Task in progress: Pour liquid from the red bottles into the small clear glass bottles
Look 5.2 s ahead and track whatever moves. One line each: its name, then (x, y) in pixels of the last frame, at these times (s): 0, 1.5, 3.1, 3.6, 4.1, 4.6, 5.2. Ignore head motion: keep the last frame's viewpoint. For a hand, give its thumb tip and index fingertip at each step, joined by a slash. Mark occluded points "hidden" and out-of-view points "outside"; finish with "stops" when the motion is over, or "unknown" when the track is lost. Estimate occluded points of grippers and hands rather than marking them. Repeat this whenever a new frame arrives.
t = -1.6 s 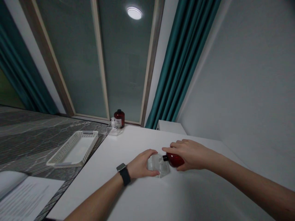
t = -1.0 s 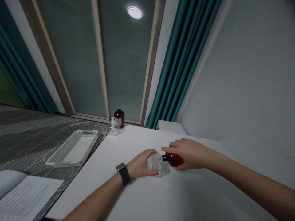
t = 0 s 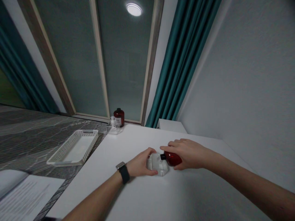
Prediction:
red bottle with white label: (172, 158) (176, 150) (177, 148) stops
right hand: (175, 168)/(161, 150) (177, 149)/(181, 136) (178, 166)/(170, 154) (162, 154)/(158, 155) (161, 163)/(158, 157) (177, 160)/(173, 157) (173, 147)/(181, 135)

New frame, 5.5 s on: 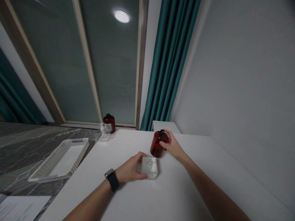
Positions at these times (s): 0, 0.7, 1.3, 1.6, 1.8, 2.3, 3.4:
red bottle with white label: (159, 144) (153, 139) (153, 140) (151, 139) stops
left hand: (147, 178)/(148, 160) (146, 178)/(147, 159) (142, 173)/(144, 158) stops
right hand: (160, 142)/(162, 131) (153, 141)/(156, 129) (158, 136)/(156, 130) (152, 136)/(154, 130) (149, 135)/(153, 129) (152, 138)/(154, 131) (167, 149)/(163, 145)

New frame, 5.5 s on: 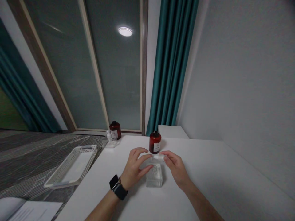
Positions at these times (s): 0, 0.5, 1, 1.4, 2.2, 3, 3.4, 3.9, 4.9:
translucent white pump head with tube: (160, 157) (157, 157) (164, 152) (163, 154) (156, 166) stops
left hand: (151, 164)/(152, 157) (151, 160)/(152, 158) (150, 160)/(153, 158) (153, 182)/(152, 163) (151, 185)/(150, 164) stops
right hand: (163, 156)/(159, 155) (164, 158)/(157, 155) (163, 154)/(164, 147) (164, 157)/(164, 150) (156, 168)/(153, 161) (157, 173)/(154, 158) (157, 173)/(156, 155) (156, 174)/(156, 153) (157, 171)/(155, 154)

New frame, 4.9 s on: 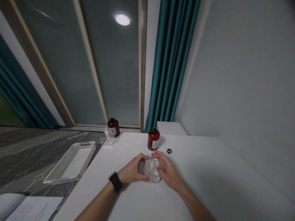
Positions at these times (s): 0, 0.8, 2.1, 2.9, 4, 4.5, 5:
left hand: (150, 181)/(148, 163) (149, 180)/(148, 162) (150, 178)/(149, 162) (149, 176)/(150, 160) (149, 174)/(150, 158) (150, 175)/(150, 158) (145, 169)/(149, 162)
right hand: (155, 169)/(154, 152) (158, 169)/(155, 150) (153, 167)/(154, 150) (152, 165)/(153, 151) (160, 161)/(159, 161) (160, 162)/(160, 164) (156, 169)/(156, 168)

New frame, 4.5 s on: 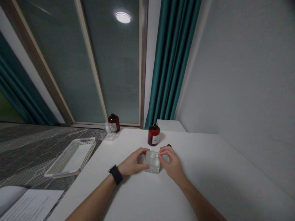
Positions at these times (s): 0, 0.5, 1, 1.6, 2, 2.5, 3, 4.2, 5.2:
red bottle with white label: (154, 135) (154, 135) (154, 135) (154, 135) (154, 135) (154, 135) (154, 135) (154, 135) (154, 146)
small square clear glass bottle: (152, 162) (151, 164) (151, 163) (151, 162) (152, 162) (151, 162) (145, 157) (137, 142) (137, 142)
translucent white pump head with tube: (154, 155) (151, 157) (153, 156) (152, 156) (152, 156) (153, 155) (145, 150) (137, 137) (137, 137)
left hand: (149, 168)/(150, 152) (145, 162)/(149, 155) (147, 169)/(150, 149) (150, 169)/(149, 155) (149, 170)/(151, 152) (147, 169)/(149, 154) (141, 162)/(142, 150) (132, 144)/(134, 143) (139, 150)/(142, 146)
right hand: (159, 155)/(160, 157) (156, 161)/(155, 160) (156, 159)/(153, 153) (153, 160)/(150, 152) (154, 161)/(152, 149) (161, 160)/(156, 147) (162, 157)/(158, 152) (162, 152)/(159, 146) (154, 144)/(158, 129)

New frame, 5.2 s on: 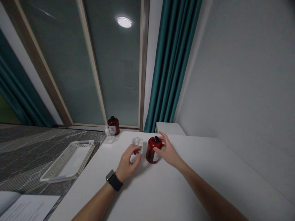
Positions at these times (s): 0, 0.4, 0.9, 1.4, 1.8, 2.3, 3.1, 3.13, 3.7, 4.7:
red bottle with white label: (154, 150) (153, 164) (154, 164) (154, 164) (155, 168) stops
small black screw cap: (169, 150) (169, 150) (169, 150) (170, 151) (166, 148) (159, 153) (158, 155) stops
left hand: (140, 155)/(142, 150) (147, 161)/(151, 153) (150, 165)/(151, 151) (152, 168)/(150, 150) (151, 172)/(152, 152) (152, 173)/(153, 153) (153, 173)/(153, 153) (153, 173)/(153, 153) (152, 173)/(152, 152) (151, 167)/(154, 154)
right hand: (155, 148)/(159, 133) (154, 169)/(157, 144) (172, 151)/(170, 145) (168, 151)/(165, 148) (166, 147)/(164, 145) (161, 152)/(161, 152) (163, 158)/(158, 156) (164, 158)/(159, 156) (162, 158)/(159, 154) (161, 160)/(158, 153)

